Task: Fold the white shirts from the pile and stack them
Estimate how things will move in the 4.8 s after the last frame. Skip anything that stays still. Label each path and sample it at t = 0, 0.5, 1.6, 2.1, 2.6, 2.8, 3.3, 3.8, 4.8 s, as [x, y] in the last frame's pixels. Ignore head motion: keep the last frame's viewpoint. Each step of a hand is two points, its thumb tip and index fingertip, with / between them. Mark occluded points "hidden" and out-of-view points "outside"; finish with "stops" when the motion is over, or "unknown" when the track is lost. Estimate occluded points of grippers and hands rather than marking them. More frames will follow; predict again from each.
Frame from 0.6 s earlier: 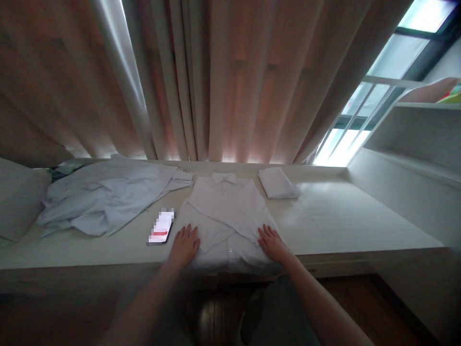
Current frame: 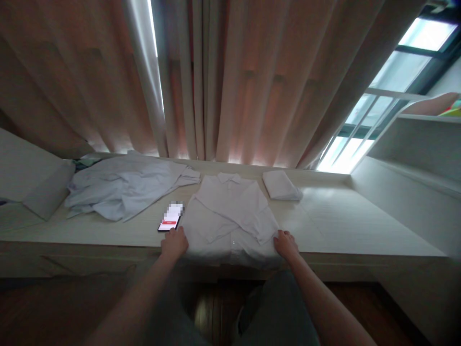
white collared shirt: [228, 219] [232, 220] [229, 205] [229, 197] [229, 195] [228, 196] [228, 194] [229, 190] [230, 203]
left hand: [184, 236]/[182, 232] [184, 232]/[181, 236] [186, 205]/[187, 208] unknown
right hand: [277, 238]/[279, 233] [279, 238]/[281, 241] [269, 212]/[271, 216] [268, 185]/[267, 186] [260, 181]/[261, 184] [257, 184]/[260, 183] [259, 179]/[262, 180] [238, 191]/[240, 185] [242, 203]/[245, 196]

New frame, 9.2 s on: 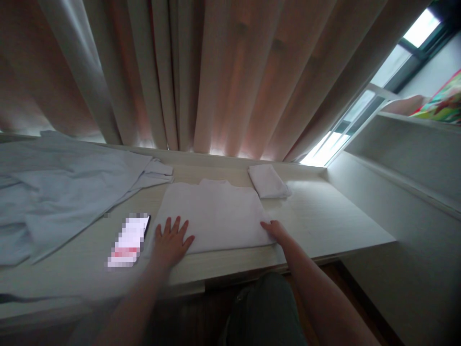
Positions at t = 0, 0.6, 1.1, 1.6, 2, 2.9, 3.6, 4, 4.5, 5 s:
white collared shirt: [214, 217] [212, 216] [185, 215] [178, 214] [181, 215] [207, 228] [208, 228] [210, 229] stops
left hand: [193, 237]/[188, 222] [191, 238]/[186, 223] [165, 223]/[172, 220] unknown
right hand: [262, 223]/[266, 227] [260, 212]/[257, 210] [182, 202]/[183, 198] [182, 225]/[181, 216] [191, 237]/[193, 222] [219, 253]/[218, 237] [219, 237]/[219, 222] [220, 222]/[221, 209] [215, 216]/[215, 204] [216, 207]/[218, 194]

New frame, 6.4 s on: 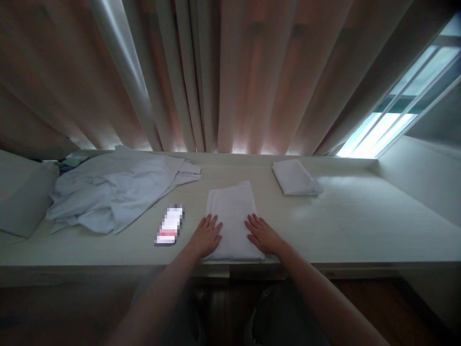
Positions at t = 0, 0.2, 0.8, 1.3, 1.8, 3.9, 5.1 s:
left hand: [222, 239]/[224, 225] [227, 250]/[230, 234] [215, 252]/[216, 237] [210, 254]/[212, 238] [199, 253]/[208, 241] [211, 202]/[212, 207] [231, 224]/[232, 211]
right hand: [249, 239]/[245, 224] [250, 253]/[244, 233] [262, 254]/[257, 237] [264, 260]/[259, 238] [268, 260]/[259, 242] [254, 208]/[256, 203] unknown

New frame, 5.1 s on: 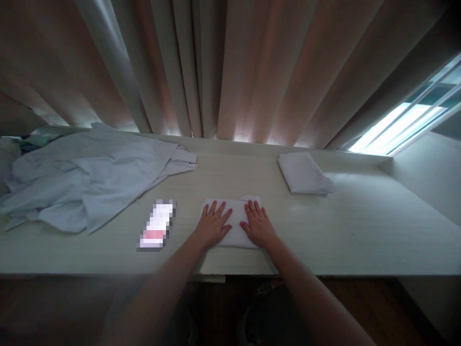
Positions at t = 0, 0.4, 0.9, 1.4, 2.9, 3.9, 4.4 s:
white collared shirt: [233, 222] [234, 223] [233, 221] hidden [234, 233] [234, 231] [237, 223]

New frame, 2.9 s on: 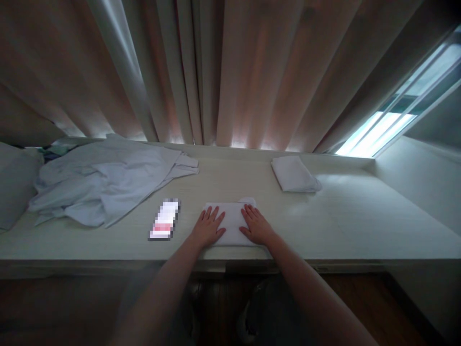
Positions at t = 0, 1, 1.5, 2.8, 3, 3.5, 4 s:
white collared shirt: [231, 222] [233, 220] [233, 218] hidden [296, 171] stops
left hand: [223, 229]/[224, 212] [212, 230]/[211, 215] [216, 221]/[214, 209] stops
right hand: [243, 228]/[244, 210] [251, 214]/[255, 213] [251, 204]/[248, 203] unknown

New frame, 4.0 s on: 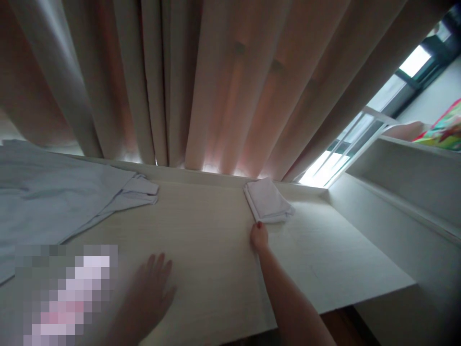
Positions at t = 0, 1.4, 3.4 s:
crumpled white shirt: [54, 200] outside [205, 251]
left hand: [173, 287]/[171, 263] outside [204, 255]/[208, 234]
right hand: [254, 225]/[252, 222] [206, 277]/[209, 254] unknown

